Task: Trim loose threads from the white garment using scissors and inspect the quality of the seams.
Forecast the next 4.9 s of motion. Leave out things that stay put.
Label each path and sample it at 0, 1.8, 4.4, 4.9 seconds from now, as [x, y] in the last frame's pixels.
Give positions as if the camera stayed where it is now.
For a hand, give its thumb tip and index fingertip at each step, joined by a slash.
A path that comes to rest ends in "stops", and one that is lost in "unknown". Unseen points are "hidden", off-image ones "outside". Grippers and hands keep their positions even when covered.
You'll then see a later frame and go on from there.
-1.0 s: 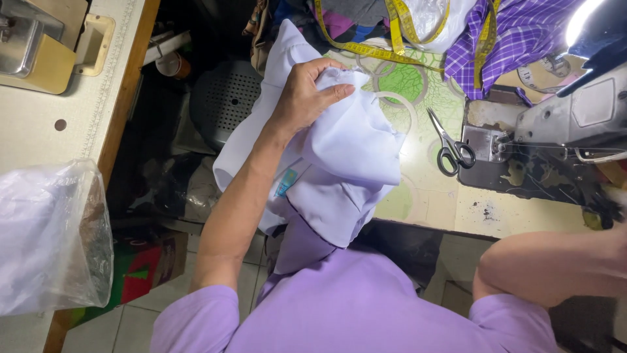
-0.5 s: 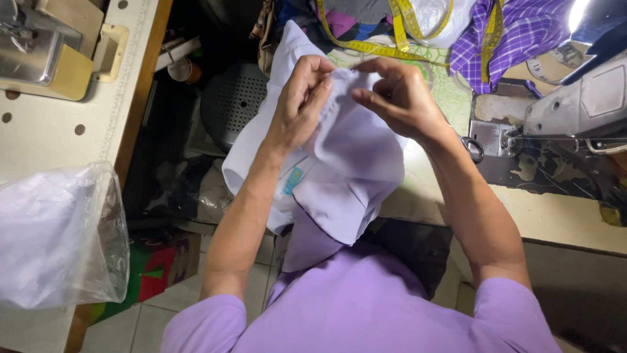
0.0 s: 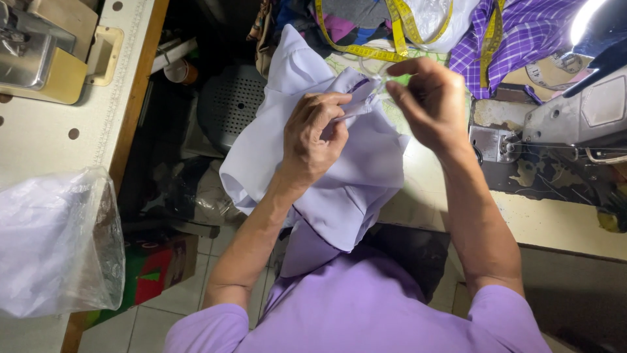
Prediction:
white garment with purple trim: [323, 172] [341, 174] stops
black-handled scissors: [460, 153] [460, 153] [473, 156] [475, 167]
right hand: [385, 83]/[387, 78] [485, 150]/[492, 137] [475, 175]/[490, 161] [468, 178]/[480, 162]

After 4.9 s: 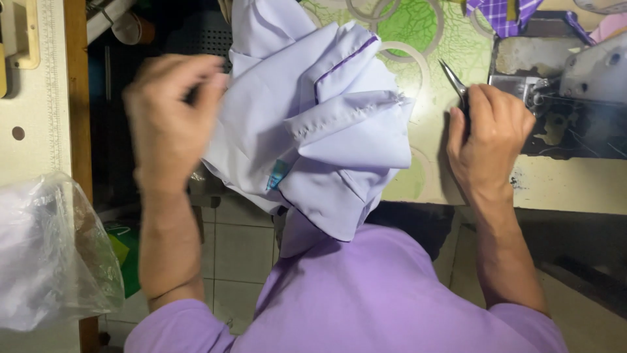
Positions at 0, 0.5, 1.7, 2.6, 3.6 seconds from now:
white garment with purple trim: [313, 123] [317, 141] [297, 97] [307, 130] [313, 125]
black-handled scissors: [462, 94] [473, 85] outside [432, 57] [414, 50]
left hand: [220, 72]/[218, 62] [373, 115]/[368, 108] [197, 33]/[199, 44] outside/[384, 26] [407, 16]/[395, 19]
right hand: [456, 111]/[470, 89] [472, 83]/[468, 87] outside [393, 37]/[394, 32] [416, 32]/[416, 51]

